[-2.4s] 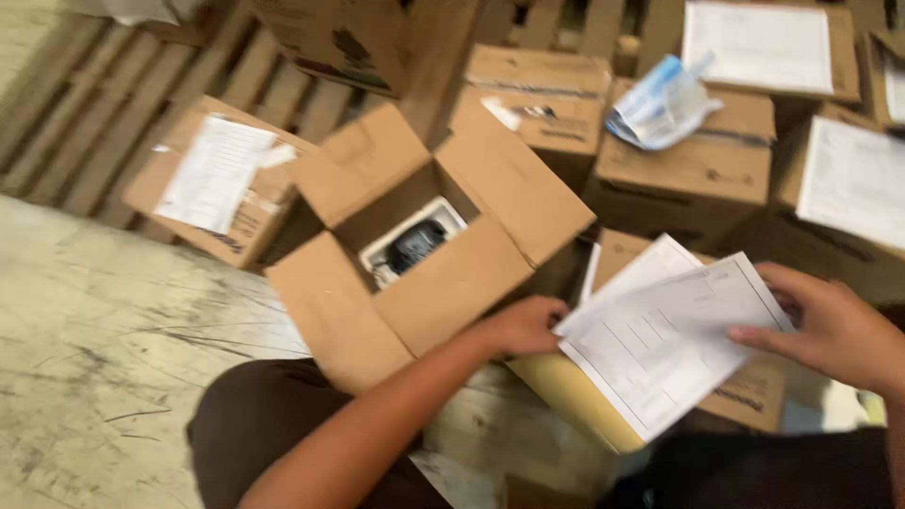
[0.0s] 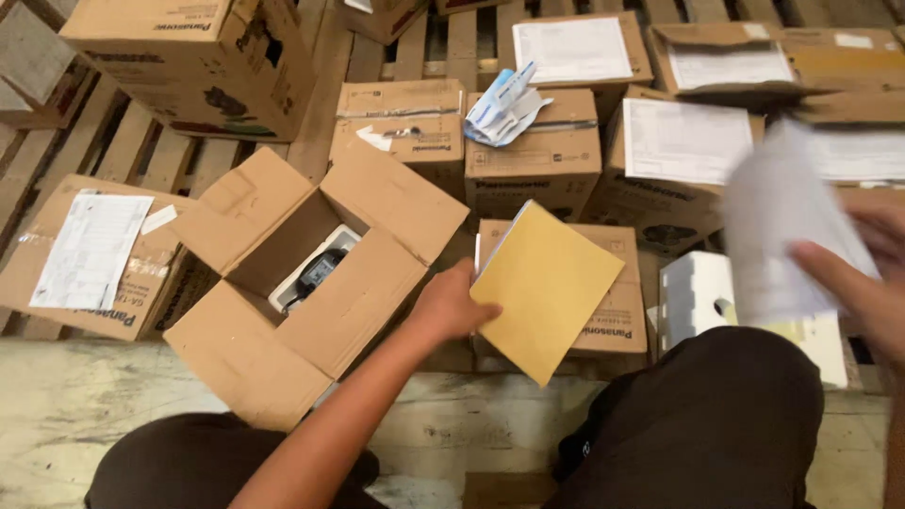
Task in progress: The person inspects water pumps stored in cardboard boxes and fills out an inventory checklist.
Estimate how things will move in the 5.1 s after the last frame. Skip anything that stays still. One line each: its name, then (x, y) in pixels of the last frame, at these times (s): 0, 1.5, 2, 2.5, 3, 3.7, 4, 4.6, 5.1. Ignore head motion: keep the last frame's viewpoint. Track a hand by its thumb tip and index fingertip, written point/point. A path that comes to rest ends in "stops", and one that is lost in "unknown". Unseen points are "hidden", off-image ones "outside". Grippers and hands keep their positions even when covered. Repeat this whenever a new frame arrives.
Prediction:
white checklist form: (792, 233) (596, 275) (566, 281) stops
yellow-covered pad of forms: (546, 290) (61, 277) hidden hidden hidden hidden hidden (72, 271) (72, 271)
open cardboard box with water pump: (318, 280) (318, 280) (318, 280) (318, 280) (318, 280) (318, 280) (318, 280) (327, 269) (342, 287)
left hand: (495, 308)/(474, 290) (63, 307)/(40, 305) unknown
right hand: (769, 237)/(793, 195) (643, 300)/(668, 255) (609, 308)/(644, 278) (579, 287)/(591, 225) (607, 316)/(631, 243) outside (848, 479)/(848, 463) (547, 285)/(538, 243) (575, 282)/(567, 258)

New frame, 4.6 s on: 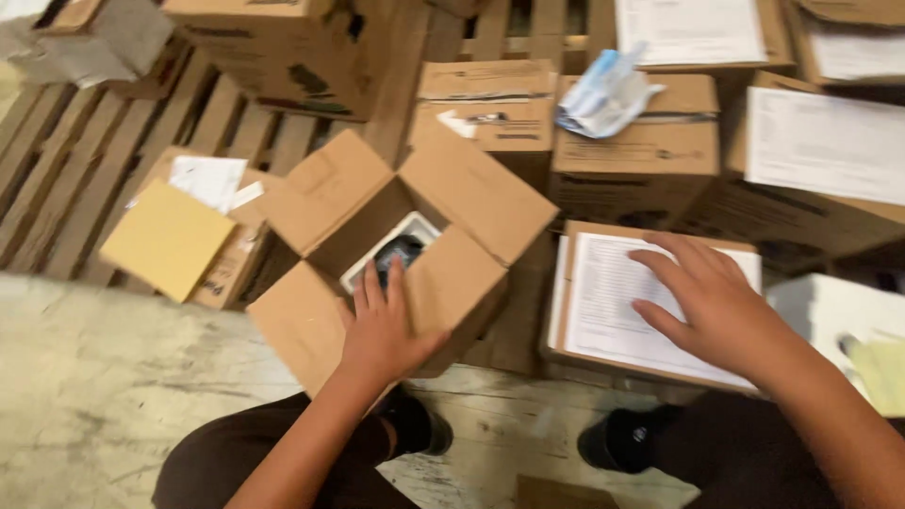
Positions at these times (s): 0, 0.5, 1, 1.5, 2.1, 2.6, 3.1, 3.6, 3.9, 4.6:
clear pen with black cap: (682, 117) (682, 117) (682, 117) (682, 117) (682, 117) (682, 117) (674, 204) (664, 319) (634, 289) (647, 264)
open cardboard box with water pump: (396, 257) (409, 278) (410, 278) (404, 275) (410, 276) (401, 276) (399, 266) (410, 267) (415, 272) (406, 264)
left hand: (451, 332)/(393, 256) (461, 458)/(487, 414) (475, 451)/(492, 396) (473, 450)/(487, 402) (480, 444)/(489, 400) (457, 427)/(515, 396) (440, 389)/(493, 334) (495, 420)/(514, 388) (490, 436)/(522, 391) (494, 425)/(520, 391)
right hand: (639, 307)/(633, 258) (671, 306)/(664, 277) (668, 316)/(658, 290) (647, 331)/(642, 290) (653, 339)/(644, 294) (681, 174)/(669, 143) (679, 162)/(674, 156) (647, 319)/(653, 315) (617, 317)/(614, 283) (634, 284)/(626, 262)

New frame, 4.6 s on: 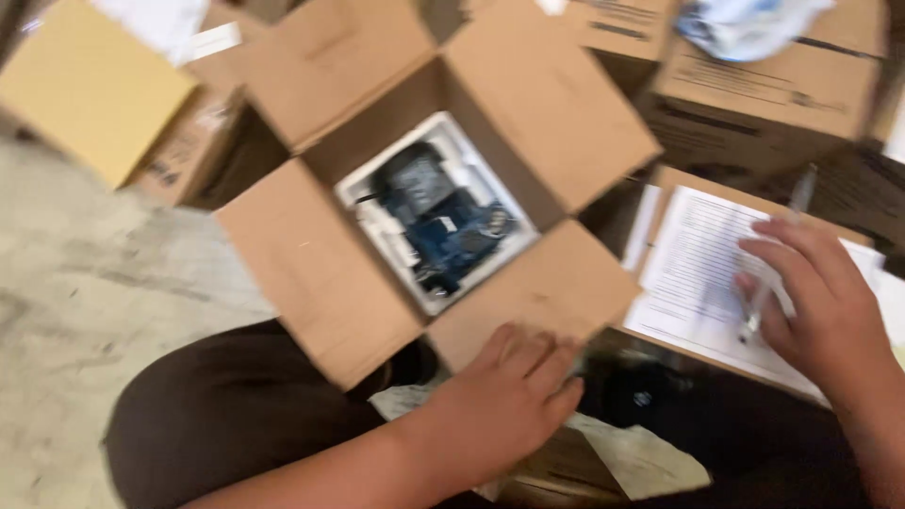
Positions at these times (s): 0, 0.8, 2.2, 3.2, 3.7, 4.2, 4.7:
white checklist form: (742, 290) (720, 360) (706, 354) (703, 361) stops
clear pen with black cap: (776, 254) (843, 368) (837, 336) (819, 335) stops
open cardboard box with water pump: (436, 191) (415, 187) stops
left hand: (541, 416)/(578, 382) (647, 396)/(672, 335) (648, 397)/(661, 323) stops
right hand: (745, 275)/(746, 246) (764, 354)/(760, 331) (709, 310)/(717, 314) (687, 315)/(714, 323) (685, 316)/(712, 329) stops

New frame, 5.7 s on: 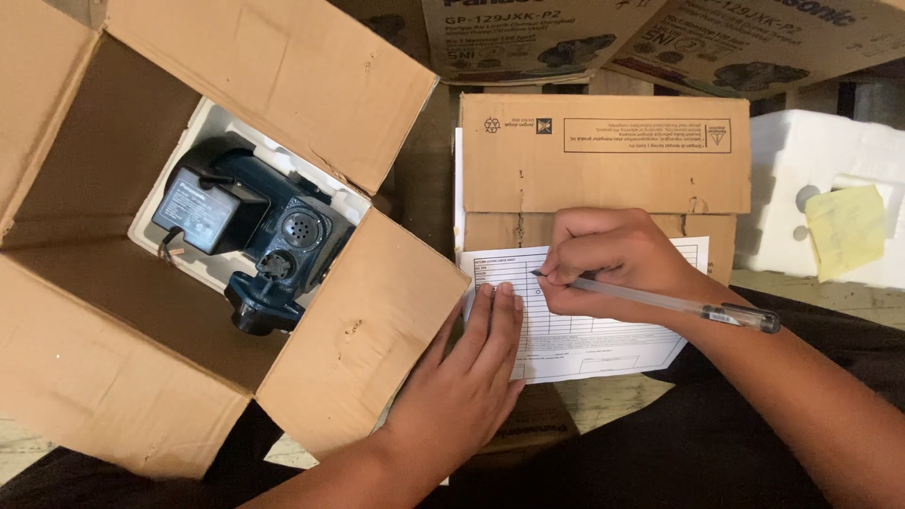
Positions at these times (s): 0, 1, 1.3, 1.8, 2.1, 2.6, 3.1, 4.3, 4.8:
clear pen with black cap: (655, 298) (662, 302) (661, 305) (662, 308) (664, 310) (684, 298) (680, 298) (688, 307) (690, 307)
right hand: (535, 287)/(567, 287) (545, 276)/(577, 283) (544, 280)/(576, 285) (551, 277)/(577, 285) (546, 282)/(579, 284) (557, 285)/(594, 287) (561, 276)/(597, 286) (573, 275)/(607, 287) (565, 277)/(607, 284)

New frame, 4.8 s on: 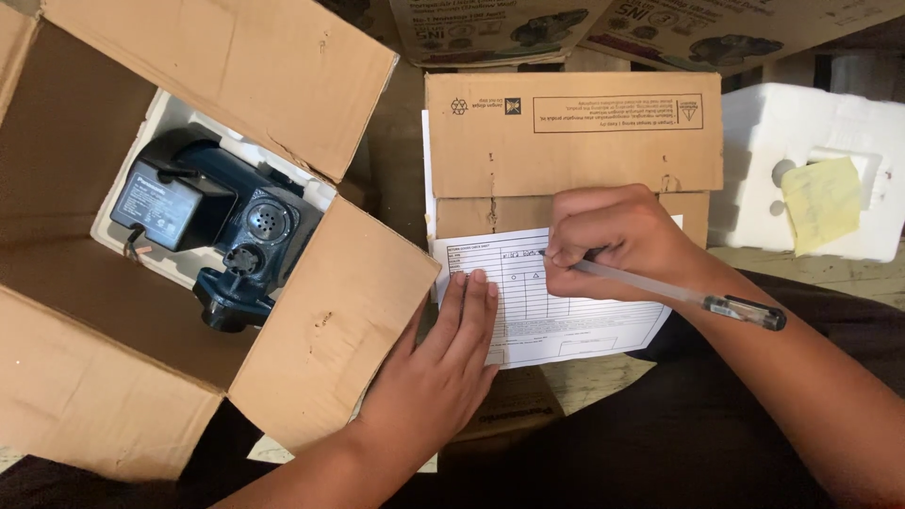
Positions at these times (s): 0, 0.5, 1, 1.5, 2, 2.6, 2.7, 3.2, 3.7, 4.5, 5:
white checklist form: (559, 294) (560, 293) (559, 291) (565, 293) (562, 291) (545, 298) (542, 298) (544, 297) (555, 290) (560, 291) (529, 298)
clear pen with black cap: (662, 287) (664, 289) (697, 264) (637, 300) (605, 278) (580, 266) (578, 268) (578, 272) (598, 274) (627, 291) (571, 262)
left hand: (496, 363)/(492, 289) (497, 363)/(493, 289) (499, 370)/(494, 293) (501, 364)/(500, 288) (489, 348)/(494, 288) (486, 349)/(493, 290) (482, 347)/(491, 293) (485, 349)/(492, 291) (480, 344)/(492, 288) stops
right hand: (538, 261)/(580, 267) (539, 265)/(586, 271) (544, 258)/(587, 256) (515, 276)/(541, 278) (520, 278)/(538, 267) (522, 270)/(547, 266) (521, 277)/(541, 271) (519, 276)/(548, 273) (514, 273)/(537, 267) (512, 282)/(531, 274) (525, 271)/(543, 263)

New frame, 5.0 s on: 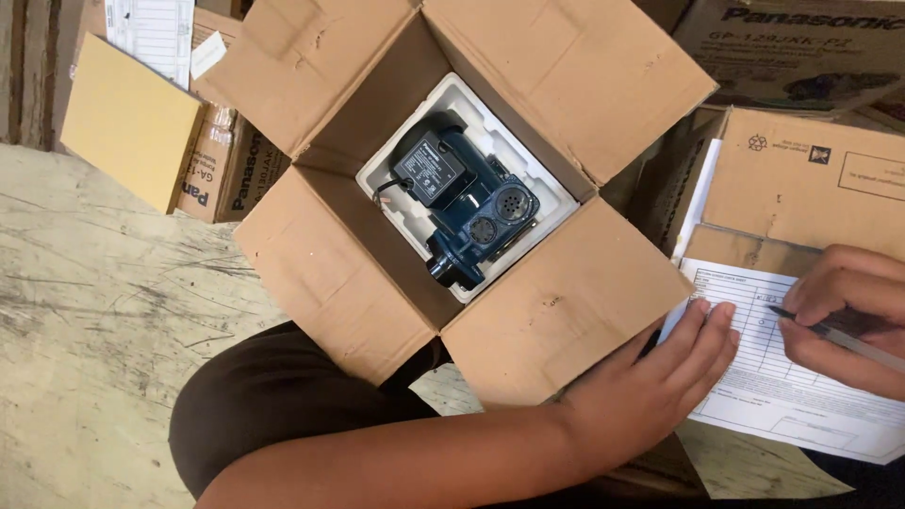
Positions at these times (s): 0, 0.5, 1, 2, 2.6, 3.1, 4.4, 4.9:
white checklist form: (789, 361) (787, 361) (809, 360) (804, 360) (803, 359) stops
clear pen with black cap: (846, 339) (851, 344) outside outside outside outside outside outside
left hand: (703, 379)/(734, 334) (706, 386)/(734, 332) (701, 406)/(732, 329) (705, 416)/(730, 329) (700, 413)/(729, 330) stops
right hand: (774, 331)/(802, 330) (773, 326)/(803, 333) (775, 319)/(803, 325) (772, 313)/(809, 327) (771, 310)/(818, 328) (774, 314)/(817, 330) (791, 314)/(836, 333) (794, 311)/(855, 335)

